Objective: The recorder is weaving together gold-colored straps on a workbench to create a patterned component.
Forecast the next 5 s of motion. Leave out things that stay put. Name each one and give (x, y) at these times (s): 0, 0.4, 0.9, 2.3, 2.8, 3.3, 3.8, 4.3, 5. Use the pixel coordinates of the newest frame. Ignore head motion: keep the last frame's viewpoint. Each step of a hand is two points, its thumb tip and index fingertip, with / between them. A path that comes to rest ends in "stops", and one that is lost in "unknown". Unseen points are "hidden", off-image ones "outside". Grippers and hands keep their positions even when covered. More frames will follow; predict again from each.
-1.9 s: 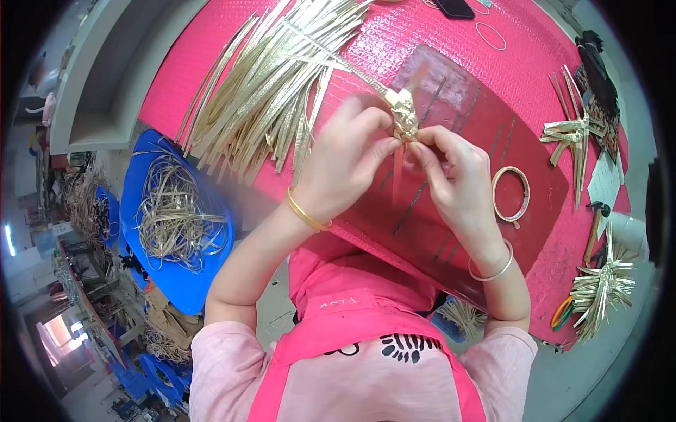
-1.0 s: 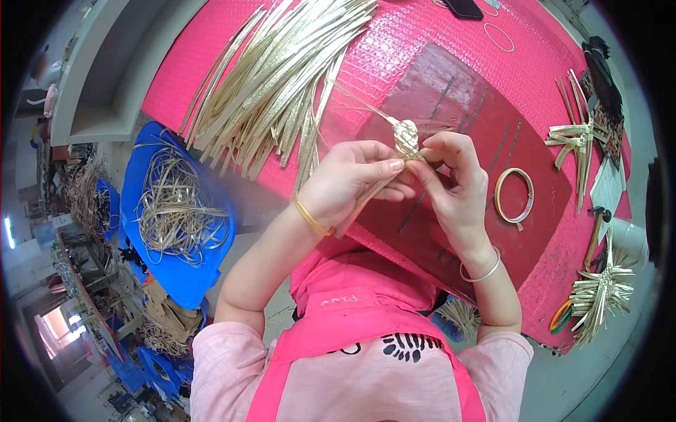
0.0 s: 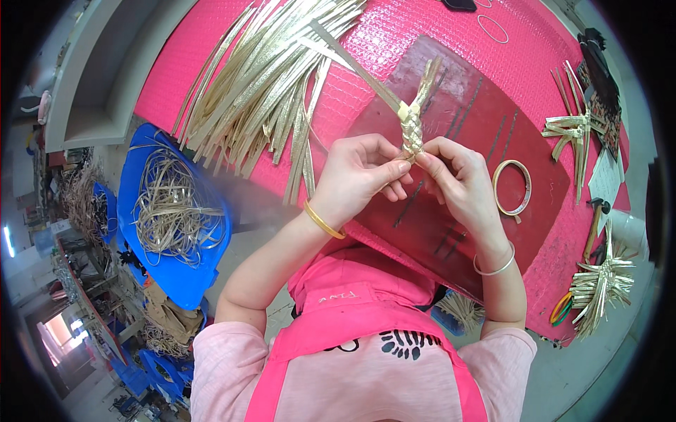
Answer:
woven gold strap piece: (411, 132) (419, 147) (454, 197) (418, 133) (420, 128) (458, 167) (429, 164) (408, 142) (424, 108)
roll of yellowish tape: (511, 188) (512, 184) (506, 187) (486, 202) (487, 208) (487, 206) (472, 211) (480, 226) (513, 225)
left hand: (404, 161)/(405, 158) (414, 177)/(413, 175) (444, 222)/(442, 220) (414, 169)/(420, 162) (412, 155)/(420, 150) (427, 187)/(433, 166) (410, 170)/(411, 163) (418, 179)/(419, 170) (464, 202)/(464, 189)
right hand: (422, 156)/(420, 161) (495, 202)/(507, 198) (504, 192)/(510, 174) (432, 173)/(436, 176) (435, 172)/(440, 171) (435, 181)/(438, 174) (424, 180)/(424, 169) (425, 181)/(429, 187) (468, 198)/(478, 165)

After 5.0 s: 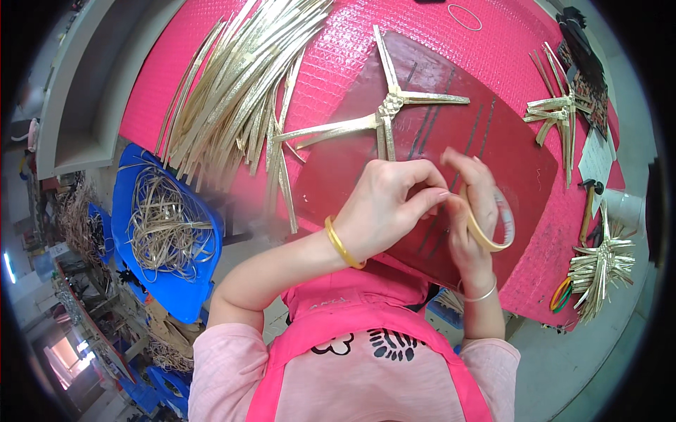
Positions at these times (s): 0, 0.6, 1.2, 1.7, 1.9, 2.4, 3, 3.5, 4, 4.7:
woven gold strap piece: (390, 107) (386, 131) (394, 139) (419, 153) (437, 183) (384, 149) (399, 152) (397, 132) (430, 151) hidden
roll of yellowish tape: (489, 219) (460, 132) (447, 188) (451, 200) (445, 206) (447, 215) (449, 216) (470, 182) (487, 166) (485, 164)
left hand: (441, 199)/(440, 185) (388, 149)/(392, 144) (380, 165)/(391, 162) (384, 166)/(401, 167) (393, 183)/(400, 179) (385, 181)/(406, 169) (374, 179)/(387, 169) (382, 161)/(395, 159) (408, 177)/(413, 168) (330, 73)/(322, 73)
right hand: (443, 194)/(452, 159) (386, 133)/(400, 122) (390, 161)/(399, 174) (408, 180)/(409, 177) (412, 182)/(412, 171) (405, 189)/(411, 180) (395, 186)/(404, 185) (450, 152)/(437, 142) (457, 190)/(461, 185) (605, 129)/(609, 127)

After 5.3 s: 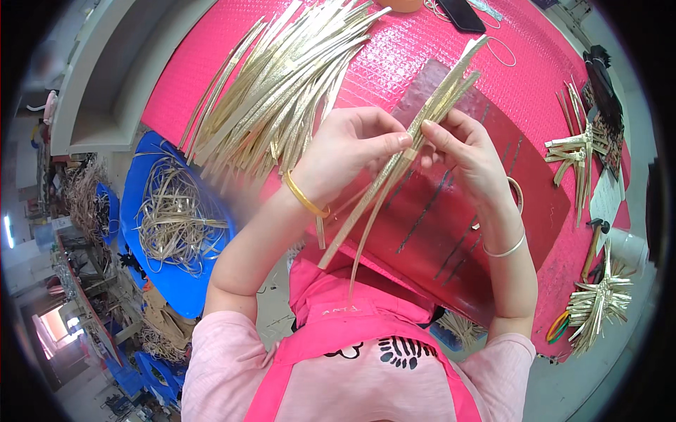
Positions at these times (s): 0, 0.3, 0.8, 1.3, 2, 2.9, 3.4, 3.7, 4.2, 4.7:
taped bundle of gold straps: (409, 155) (427, 111) (433, 138) (435, 137) (421, 143) (413, 136) (412, 139) (427, 134) (401, 134) (401, 139)
taped bundle of gold straps: (428, 124) (438, 147) (499, 186) (496, 193) (442, 160) (438, 135) (432, 143) (447, 137) (422, 133) (421, 142)
left hand: (406, 138)/(404, 139) (404, 141)/(404, 142) (427, 135)/(411, 130) (437, 128)/(435, 129) (416, 147)/(419, 139) (419, 147)/(412, 136) (416, 156)/(413, 142) (405, 142)/(415, 120) (404, 160)/(401, 147) (399, 156)/(407, 159)
right hand: (430, 124)/(416, 122) (452, 118)/(440, 119) (498, 181)/(485, 179) (484, 208)/(467, 196) (441, 169)/(445, 154) (449, 141)/(455, 128) (435, 155)/(429, 148) (454, 153)/(431, 155) (425, 150)/(431, 142) (422, 172)/(415, 163)

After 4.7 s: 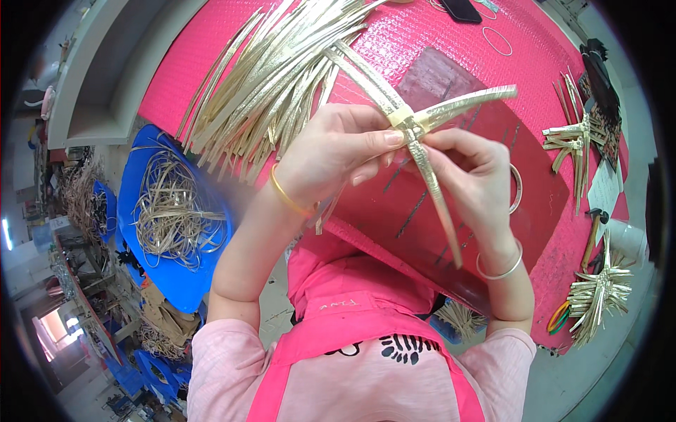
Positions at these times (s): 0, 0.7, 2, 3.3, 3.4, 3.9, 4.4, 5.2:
taped bundle of gold straps: (401, 118) (401, 114) (391, 119) (412, 118) (415, 116) (423, 123) (402, 125) (401, 127)
taped bundle of gold straps: (421, 121) (418, 113) (404, 117) (428, 121) (432, 121) (432, 123) (412, 123) (411, 124)
left hand: (400, 134)/(407, 138) (389, 136)/(389, 126) (394, 149)/(393, 145) (388, 150)/(391, 129) (397, 151)/(403, 129) (403, 130)/(403, 122) (399, 158)/(399, 145) (404, 160)/(411, 154)
right hand: (423, 151)/(415, 143) (416, 133)/(426, 140) (416, 150)/(419, 140) (419, 155)/(430, 157) (420, 154)/(430, 158) (426, 157)/(423, 162) (415, 157)/(433, 136) (416, 173)/(420, 160)

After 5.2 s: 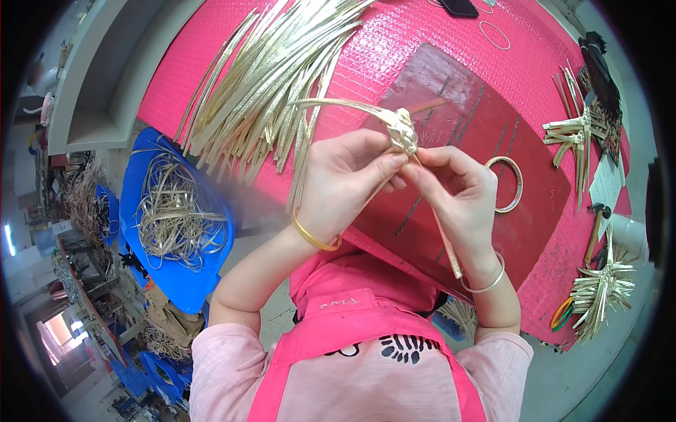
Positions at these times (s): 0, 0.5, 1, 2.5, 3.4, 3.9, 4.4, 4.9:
roll of yellowish tape: (504, 185) (504, 185) (504, 185) (504, 185) (510, 170) (512, 213) (547, 251) (489, 210)
taped bundle of gold straps: (394, 123) (405, 122) (417, 122) (415, 147) (432, 153) (459, 178) (421, 125) (418, 128)
taped bundle of gold straps: (405, 120) (417, 117) (425, 126) (425, 145) (444, 152) (472, 180) (433, 119) (427, 121)
left hand: (398, 157)/(405, 150) (405, 161)/(411, 149) (398, 152)/(404, 140) (412, 178)/(414, 186) (423, 188)/(426, 195) (449, 221)/(456, 221) (425, 167)/(434, 166) (424, 173)/(434, 166)
right hand: (411, 170)/(415, 157) (419, 159)/(429, 159) (420, 168)/(413, 169) (419, 156)/(407, 166) (496, 172)/(496, 177) (476, 203)/(494, 195) (518, 236)/(515, 231) (436, 172)/(437, 177)

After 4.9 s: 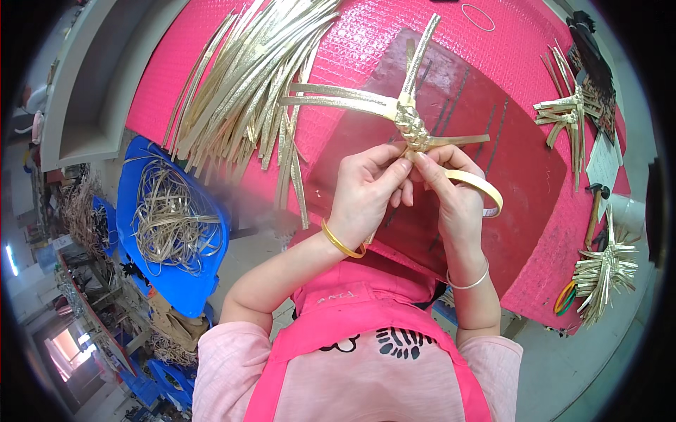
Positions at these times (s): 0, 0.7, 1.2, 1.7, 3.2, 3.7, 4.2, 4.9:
roll of yellowish tape: (474, 194) (467, 201) (451, 202) (456, 201) (529, 224) (468, 214) (440, 109) (432, 192)
taped bundle of gold straps: (399, 115) (447, 132) (453, 190) (382, 139) (402, 120) (377, 101) (382, 117) (397, 130)
taped bundle of gold straps: (408, 107) (437, 132) (462, 178) (391, 126) (413, 124) (387, 107) (396, 120) (409, 138)
left hand: (408, 160)/(419, 153) (407, 184)/(409, 153) (401, 170)/(407, 162) (392, 181)/(393, 167) (374, 149)/(378, 142) (408, 199)/(407, 189) (350, 138)/(340, 128) (370, 163)/(378, 153)
right hand: (421, 158)/(423, 164) (422, 171)/(418, 168) (413, 186)/(414, 173) (408, 178)/(415, 173) (538, 216)/(514, 195) (420, 200)/(418, 192) (379, 117)/(395, 111) (378, 164)/(384, 179)

